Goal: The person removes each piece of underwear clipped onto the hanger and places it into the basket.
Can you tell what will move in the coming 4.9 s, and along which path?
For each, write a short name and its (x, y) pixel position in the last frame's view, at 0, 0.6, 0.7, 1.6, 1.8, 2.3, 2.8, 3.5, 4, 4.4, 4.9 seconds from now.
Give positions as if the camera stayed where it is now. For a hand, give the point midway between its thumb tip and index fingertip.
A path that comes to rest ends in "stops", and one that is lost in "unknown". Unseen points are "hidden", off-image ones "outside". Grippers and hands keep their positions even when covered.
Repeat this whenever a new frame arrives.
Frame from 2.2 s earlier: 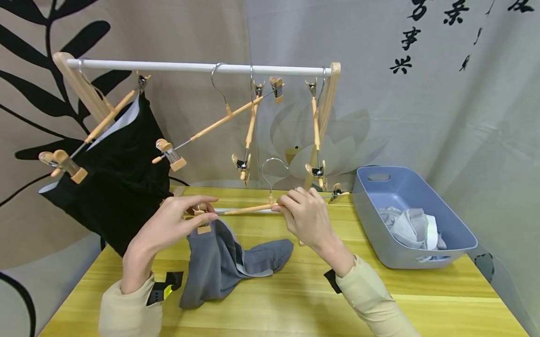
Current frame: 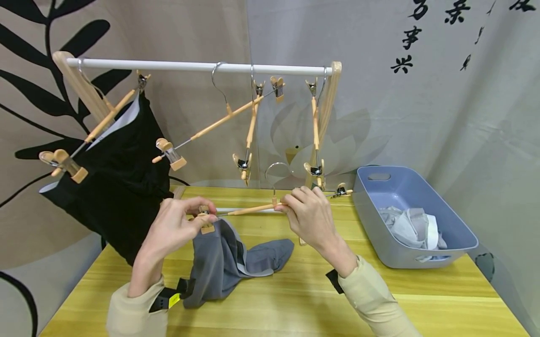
wooden clip hanger: (272, 206) (272, 205) (272, 205) (274, 206) (274, 205) (272, 204) (253, 194) (215, 181) (184, 159) (167, 127) (170, 107)
left hand: (211, 216) (211, 215) (211, 215) (215, 215) (220, 208) (236, 212) (217, 204) (181, 195) (151, 177) (133, 146) (138, 123)
right hand: (274, 207) (274, 207) (274, 207) (275, 207) (274, 206) (271, 203) (301, 172) (310, 153) (308, 156) (309, 159) (294, 190)

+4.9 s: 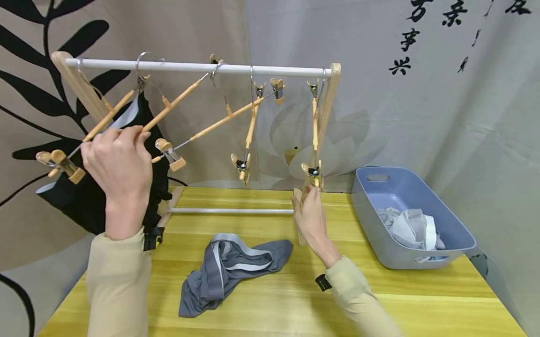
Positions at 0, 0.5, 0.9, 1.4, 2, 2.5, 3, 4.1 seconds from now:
gray underwear: (226, 269) (222, 271) (219, 273) (232, 279) (287, 230) (349, 190) (413, 193) (398, 199)
left hand: (138, 124) (141, 127) (137, 124) (136, 132) (128, 159) (154, 180) (179, 187) (163, 180)
right hand: (293, 191) (228, 245) (217, 270) (237, 260) (293, 213) (366, 174) (435, 172) (363, 169)

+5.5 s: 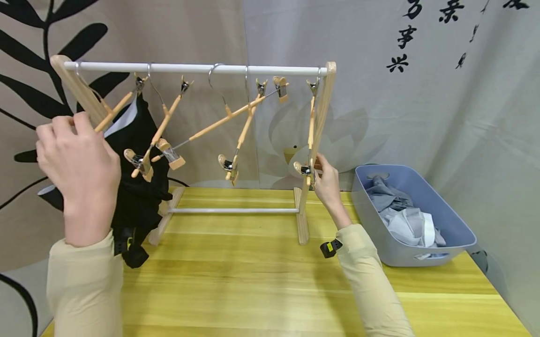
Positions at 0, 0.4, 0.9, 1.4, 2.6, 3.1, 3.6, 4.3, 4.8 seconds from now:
black underwear: (131, 190) (131, 189) (133, 189) (126, 190) (140, 210) (154, 212) (163, 215) (192, 222) (203, 224)
wooden clip hanger: (111, 115) (113, 113) (116, 113) (108, 109) (126, 143) (138, 154) (153, 166) (191, 179) (207, 185)
left hand: (80, 126) (92, 144) (86, 139) (73, 132) (94, 164) (108, 179) (124, 185) (162, 196) (179, 199)

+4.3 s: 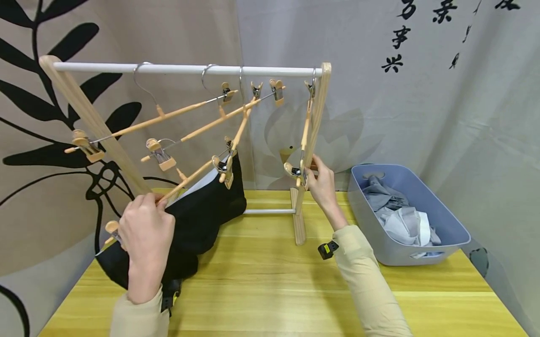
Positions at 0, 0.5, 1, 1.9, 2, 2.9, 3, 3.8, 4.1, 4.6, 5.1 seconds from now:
black underwear: (187, 225) (198, 227) (211, 228) (221, 236) stops
wooden clip hanger: (186, 182) (202, 187) (216, 192) (233, 198) stops
left hand: (157, 199) (174, 201) (186, 205) (200, 208) (202, 208) stops
right hand: (300, 160) (300, 160) (300, 160) (281, 169) (282, 171) (287, 174) stops

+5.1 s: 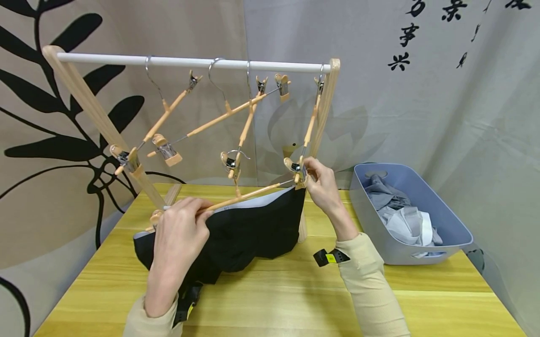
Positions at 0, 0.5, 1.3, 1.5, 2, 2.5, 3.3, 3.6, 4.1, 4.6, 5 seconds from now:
black underwear: (228, 235) (228, 235) (216, 264) (216, 264) (220, 265) (222, 265) (214, 263) stops
wooden clip hanger: (240, 198) (240, 197) (241, 198) (242, 198) (251, 200) (258, 203) stops
left hand: (205, 209) (206, 208) (209, 209) (209, 208) (220, 208) (218, 206) (191, 208) (190, 209) (188, 209) stops
right hand: (294, 172) (296, 170) (296, 170) (295, 167) (249, 193) (253, 202) stops

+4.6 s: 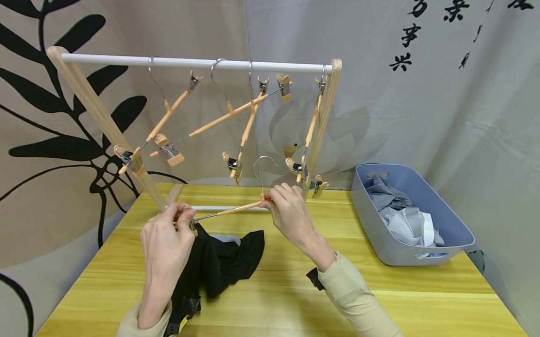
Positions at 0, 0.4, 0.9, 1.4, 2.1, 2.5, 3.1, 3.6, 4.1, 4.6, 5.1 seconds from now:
black underwear: (215, 262) (216, 262) (217, 261) (225, 269) (225, 269) (225, 269) (225, 269) (231, 257) (225, 279) (310, 222) (341, 218)
wooden clip hanger: (262, 202) (262, 202) (263, 201) (263, 202) (261, 204) (258, 207) (251, 205) (248, 204) (246, 204) (240, 204) (247, 200)
left hand: (187, 209) (186, 208) (187, 208) (188, 209) (230, 203) (242, 212) (233, 211) (232, 209) (229, 209) (225, 210) (231, 207)
right hand: (256, 202) (256, 202) (256, 202) (256, 202) (256, 204) (254, 206) (224, 241) (202, 277) (232, 265) (313, 216) (344, 210)

